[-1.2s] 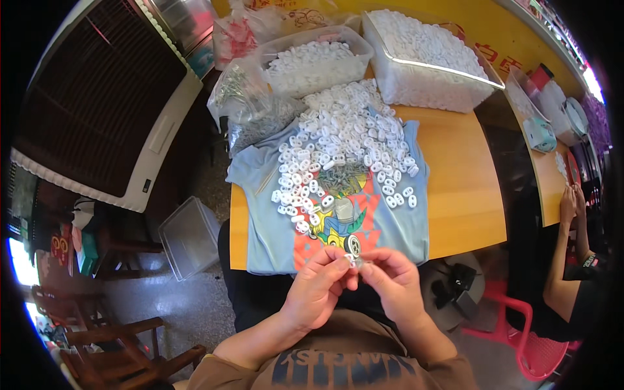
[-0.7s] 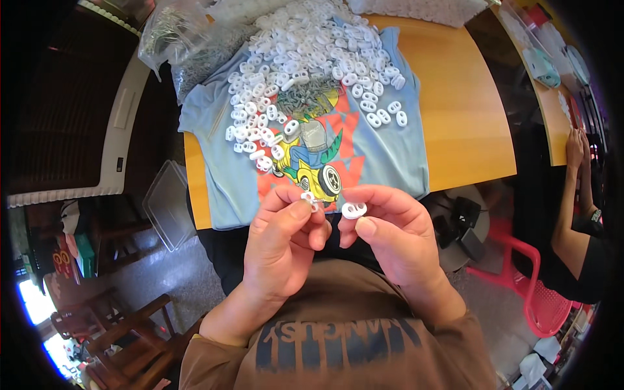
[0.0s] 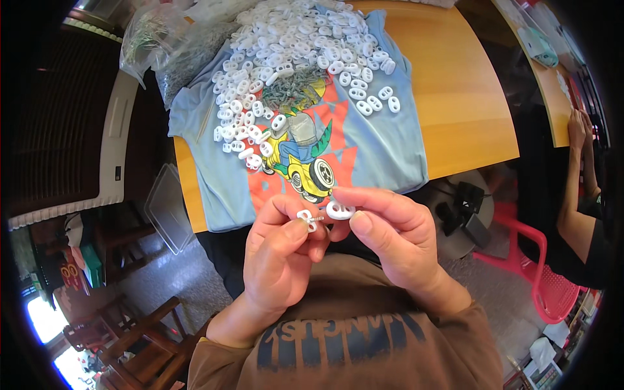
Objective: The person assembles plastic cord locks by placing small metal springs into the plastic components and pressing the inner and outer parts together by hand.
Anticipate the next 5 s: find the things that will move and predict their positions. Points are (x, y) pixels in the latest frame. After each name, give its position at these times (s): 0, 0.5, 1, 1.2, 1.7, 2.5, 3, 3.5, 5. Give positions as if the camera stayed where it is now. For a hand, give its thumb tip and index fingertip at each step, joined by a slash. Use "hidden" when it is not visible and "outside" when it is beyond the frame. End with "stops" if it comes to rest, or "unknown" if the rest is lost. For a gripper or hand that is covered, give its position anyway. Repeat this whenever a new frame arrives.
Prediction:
white cord lock inner plunger with spring: (307, 219) (312, 206) (313, 207) (308, 206) (308, 207) (310, 204) (310, 204) (312, 211) (307, 248)
white oval cord lock outer shell: (340, 211) (335, 195) (332, 192) (325, 191) (323, 194) (321, 195) (318, 191) (317, 197) (310, 235)
left hand: (295, 217)/(298, 215) (300, 207)/(303, 202) (300, 209)/(305, 204) (297, 206)/(300, 201) (303, 208)/(300, 203) (299, 213)/(303, 208) (304, 208)/(304, 200) (314, 220)/(307, 209) (313, 261)/(293, 219)
right hand: (358, 221)/(337, 191) (354, 211)/(337, 176) (343, 208)/(335, 175) (335, 209)/(328, 179) (331, 211)/(327, 181) (328, 212)/(326, 182) (329, 205)/(323, 178) (328, 207)/(322, 181) (317, 252)/(300, 215)

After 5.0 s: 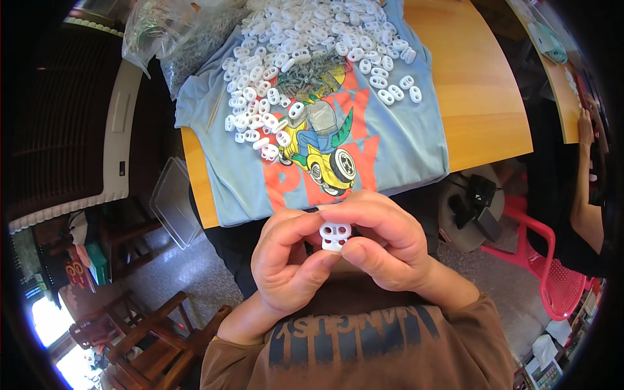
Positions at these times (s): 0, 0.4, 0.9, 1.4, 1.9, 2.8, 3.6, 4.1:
white cord lock inner plunger with spring: (332, 245) (335, 250) (341, 254) (344, 257) (351, 252) (353, 239) (333, 52) outside
white oval cord lock outer shell: (335, 231) (336, 238) (343, 242) (346, 246) (353, 246) (353, 232) (335, 48) outside
left hand: (336, 258)/(316, 214) (338, 264)/(316, 223) (340, 267)/(322, 225) (344, 266)/(327, 230) (351, 258)/(335, 234) (352, 247)/(334, 222) (336, 55)/(327, 47) outside
right hand: (344, 249)/(327, 209) (350, 265)/(322, 222) (354, 261)/(328, 227) (357, 271)/(329, 232) (355, 258)/(337, 233) (361, 244)/(339, 215) (417, 129)/(419, 113) (410, 138)/(414, 125)

